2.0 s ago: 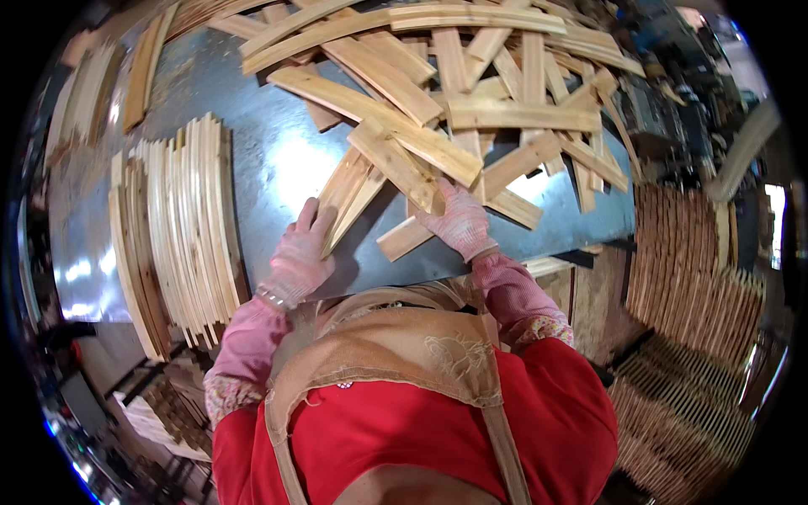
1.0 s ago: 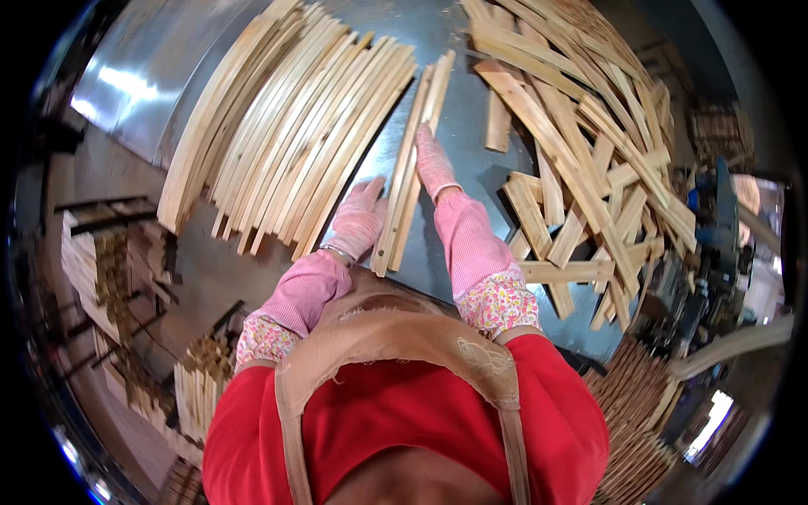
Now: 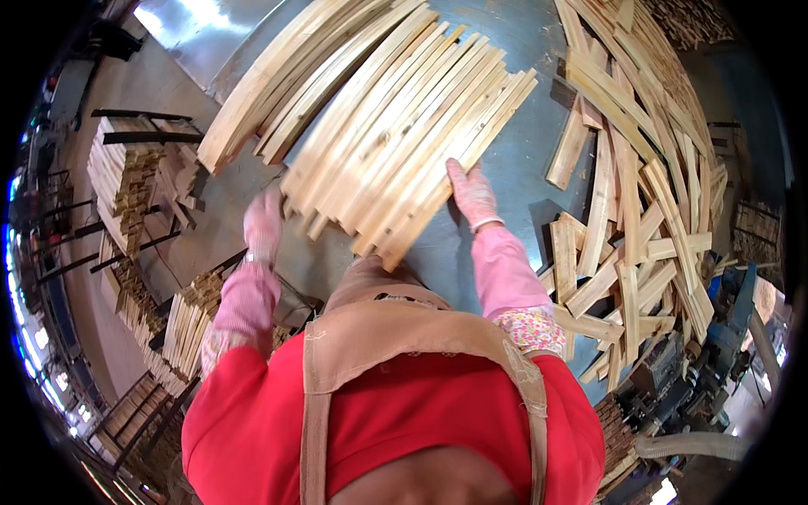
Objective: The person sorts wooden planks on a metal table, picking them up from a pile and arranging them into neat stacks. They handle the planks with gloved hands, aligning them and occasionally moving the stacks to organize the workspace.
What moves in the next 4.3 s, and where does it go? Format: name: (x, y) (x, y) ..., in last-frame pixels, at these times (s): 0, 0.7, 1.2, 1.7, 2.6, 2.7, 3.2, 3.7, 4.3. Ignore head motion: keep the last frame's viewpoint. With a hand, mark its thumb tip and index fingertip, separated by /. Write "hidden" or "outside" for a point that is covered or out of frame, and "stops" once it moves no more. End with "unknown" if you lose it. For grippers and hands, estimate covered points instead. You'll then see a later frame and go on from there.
row of pale wooden planks: (404, 141) (450, 154) (574, 3) (423, 173) (350, 96) (332, 74) (269, 26) stops
bunch of long wooden planks: (284, 69) (284, 69) (284, 69) (284, 69) (281, 32) (267, 20) outside outside outside
left hand: (277, 194)/(275, 200) (399, 131)/(395, 108) outside (322, 134)/(344, 92) (265, 82)/(263, 35) (251, 63)/(248, 22) (219, 33)/(221, 5) (227, 37)/(220, 4) (232, 29)/(223, 0)
right hand: (449, 161)/(475, 153) (504, 167)/(526, 159) (639, 112)/(675, 101) (483, 225)/(523, 201) (383, 120)/(423, 121) (356, 101)/(404, 104) (290, 41)/(338, 23) (212, 13)/(245, 2) (513, 83)/(516, 92)

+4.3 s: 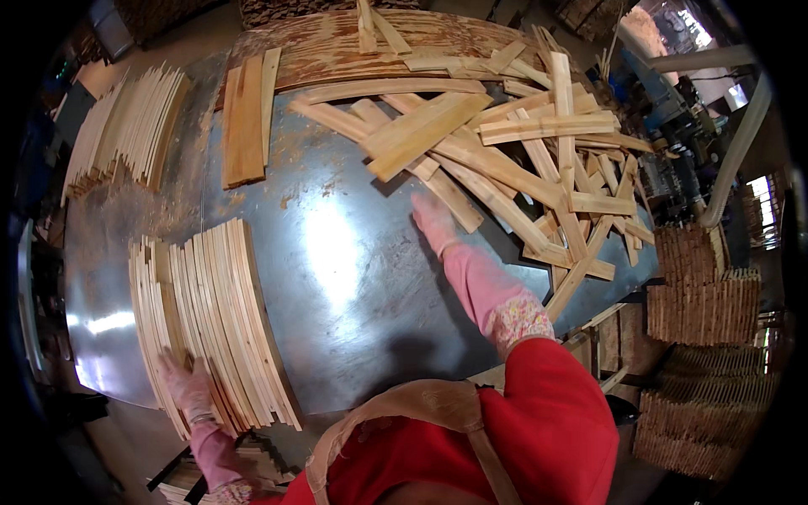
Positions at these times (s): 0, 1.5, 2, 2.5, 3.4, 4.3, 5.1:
yellowish wide plank: (427, 133) (357, 232) (348, 274) (262, 300) hidden hidden hidden
pinkish wooden plank: hidden (393, 104) (350, 265) (270, 293) hidden hidden hidden
golden wooden plank: (347, 126) (347, 126) (347, 126) (347, 126) (347, 126) (285, 229) (244, 134)
left hand: (198, 362)/(162, 348) (349, 302)/(352, 299) (347, 321)/(354, 316) (311, 385)/(290, 368) (326, 348)/(308, 330) (296, 275)/(292, 260) (252, 138)/(233, 139)
right hand: (411, 199)/(415, 199) (423, 123)/(423, 121) (346, 283)/(351, 278) (326, 297)/(320, 271) (476, 216)/(484, 188) (334, 353)/(328, 318) (266, 144)/(276, 121)

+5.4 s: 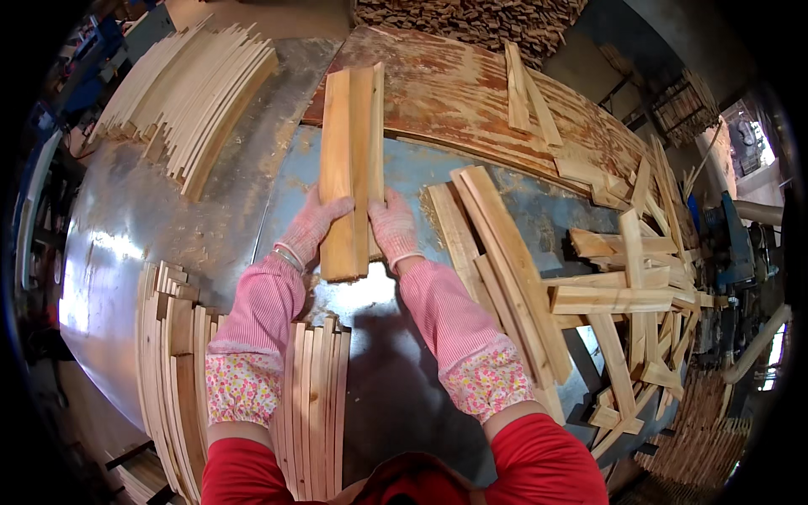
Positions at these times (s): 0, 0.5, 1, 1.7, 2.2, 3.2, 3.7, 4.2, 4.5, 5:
small stack of wide tan planks: (351, 170) (266, 109) (239, 117) (218, 149) stops
pale plank with knot: (376, 151) (392, 185) (371, 196) (404, 351) (492, 409) (474, 389) (408, 425) (371, 406) (363, 421) hidden
golden wooden plank: (337, 174) (262, 104) (234, 113) hidden hidden hidden hidden hidden hidden hidden
pair of tan planks: (515, 268) (515, 268) (515, 268) (515, 268) (541, 324) (516, 368) (452, 398) (435, 406) (423, 399) (360, 416)
pale flat plank: hidden hidden hidden (480, 362) (480, 362) (480, 362) (480, 362) (480, 362) (480, 362) (454, 404)
left hand: (353, 201)/(337, 185) (248, 180)/(223, 144) (212, 172)/(190, 166) (247, 356)/(227, 323) (424, 463)/(420, 440) (482, 453)/(462, 418) (433, 473)/(429, 458) (374, 473)/(348, 453) (415, 478)/(397, 465) (240, 481)/(221, 474)
right hand: (372, 199)/(380, 189) (403, 235)/(398, 231) (394, 256)/(399, 240) (390, 429)/(401, 406) (498, 410)/(528, 389) (508, 446)/(506, 406) (469, 466)/(451, 440) (446, 478)/(422, 454) (417, 475)/(420, 447) (426, 450)/(454, 423)

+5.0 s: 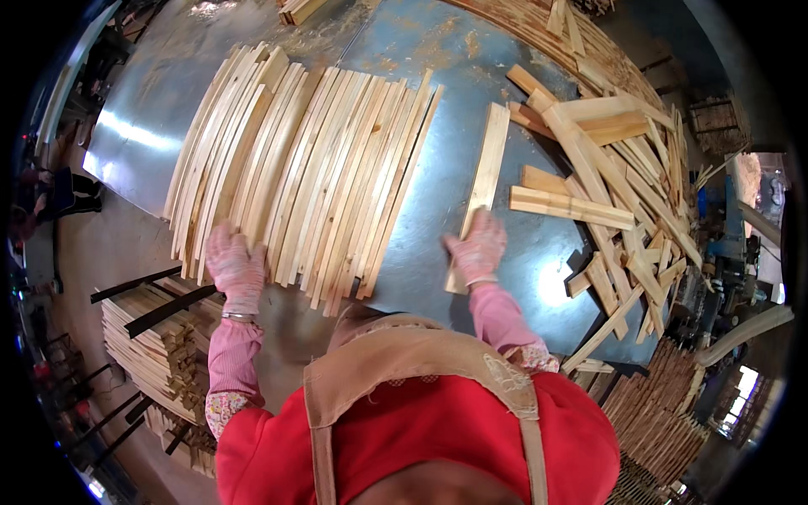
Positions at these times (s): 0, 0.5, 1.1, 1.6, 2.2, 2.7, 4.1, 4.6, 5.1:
pale flat plank: (480, 192) (408, 191) (422, 186) hidden hidden hidden hidden hidden hidden
striped wooden plank: (572, 207) (572, 207) (554, 212) (434, 179) (421, 199) hidden hidden hidden hidden
broad light plank: hidden hidden (576, 164) (566, 158) (502, 172) (448, 185) (532, 153) (484, 160) (453, 169)
reddish wooden plank: hidden hidden hidden hidden (570, 136) (492, 179) (525, 149) (494, 165) (463, 173)
left hand: (255, 248)/(238, 235) (214, 248)/(190, 231) (479, 253)/(478, 233) (410, 241)/(403, 221) (498, 218)/(493, 211) (439, 234)/(436, 222) (403, 265)/(398, 236) (466, 251)/(450, 238) (441, 259)/(424, 220)
right hand: (447, 238)/(478, 209) (401, 239)/(409, 216) (571, 232)/(574, 209) (564, 178)/(581, 157) (572, 152)/(582, 132) (491, 180)/(490, 186) (540, 164)/(512, 171) (476, 222)/(473, 216) (529, 91)/(538, 80)

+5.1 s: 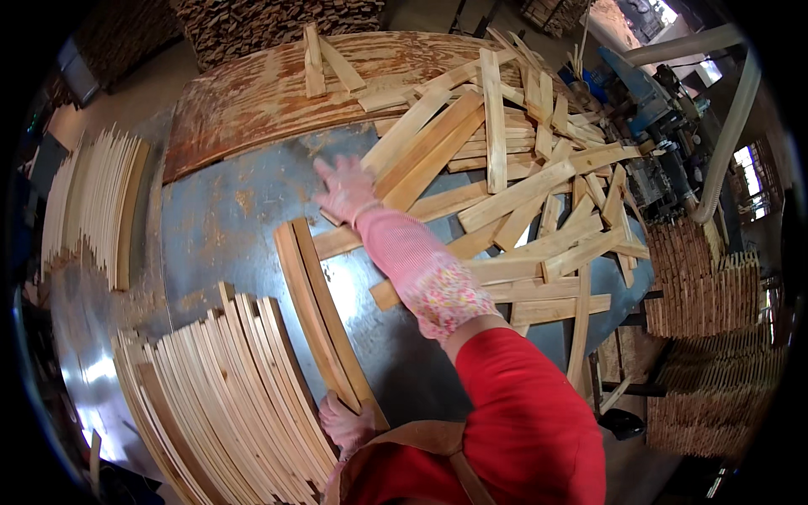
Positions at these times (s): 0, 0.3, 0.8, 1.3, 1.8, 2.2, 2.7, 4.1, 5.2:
broad light plank: (322, 322) (317, 312) (311, 309) (312, 311) (312, 294) (312, 312) (301, 315) (218, 221) hidden
reddish wooden plank: (333, 318) (323, 310) (317, 307) (319, 309) (317, 293) (319, 309) (309, 314) (220, 219) hidden
cream wooden plank: (404, 133) (399, 171) (454, 183) (457, 187) (365, 293) (365, 282) (324, 308) (229, 185) hidden
orange-brown plank: (427, 143) (430, 142) (447, 176) (440, 184) (344, 283) (331, 296) (316, 311) hidden hidden
left hand: (370, 404)/(329, 388) (377, 404)/(329, 380) (359, 404)/(325, 376) (355, 398)/(317, 367) (349, 377)/(320, 349) (351, 369)/(326, 346) (327, 372)/(349, 356) (235, 263)/(232, 249) (197, 289)/(174, 265)
right hand: (320, 200)/(324, 174) (361, 211)/(372, 200) (440, 208)/(475, 174) (448, 200)/(470, 184) (372, 311)/(367, 297) (370, 284)/(364, 277) (346, 290)/(349, 267) (470, 168)/(490, 159) (348, 291)/(359, 274)

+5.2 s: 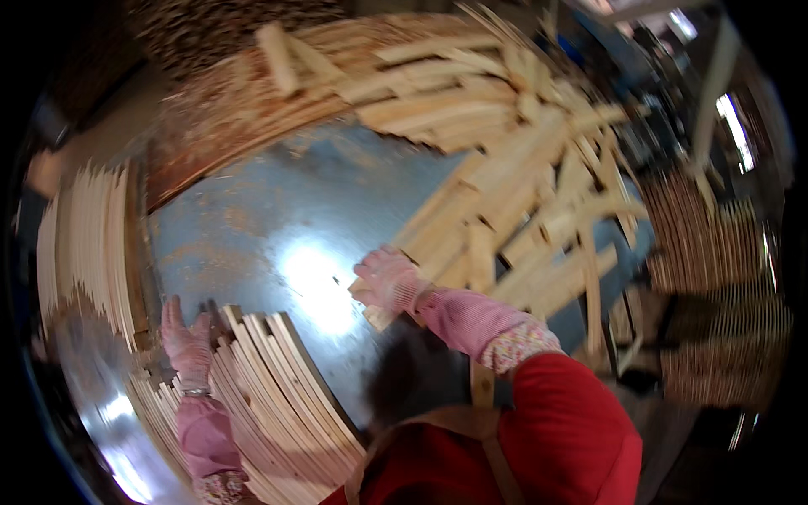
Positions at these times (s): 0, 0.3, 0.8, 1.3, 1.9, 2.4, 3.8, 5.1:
bunch of long tan planks: hidden hidden (445, 187) (442, 200) (421, 179) (421, 162) (355, 358) (335, 390)
tan wooden plank: hidden (436, 297) (426, 353) (421, 352) (411, 350) (411, 350) (429, 301) (361, 365)
left hand: (201, 317)/(173, 296) (350, 344)/(325, 313) (410, 284)/(369, 258) (433, 270)/(392, 223) (394, 244)/(364, 226) (400, 230)/(373, 178) (391, 417)/(340, 409) (328, 417)/(339, 405)
right hand: (358, 292)/(366, 273) (397, 355)/(401, 338) (480, 412)/(468, 387) (438, 369)/(413, 369) (451, 330)/(436, 313) (459, 222)/(440, 212) (455, 403)/(451, 372) (371, 420)/(376, 397)

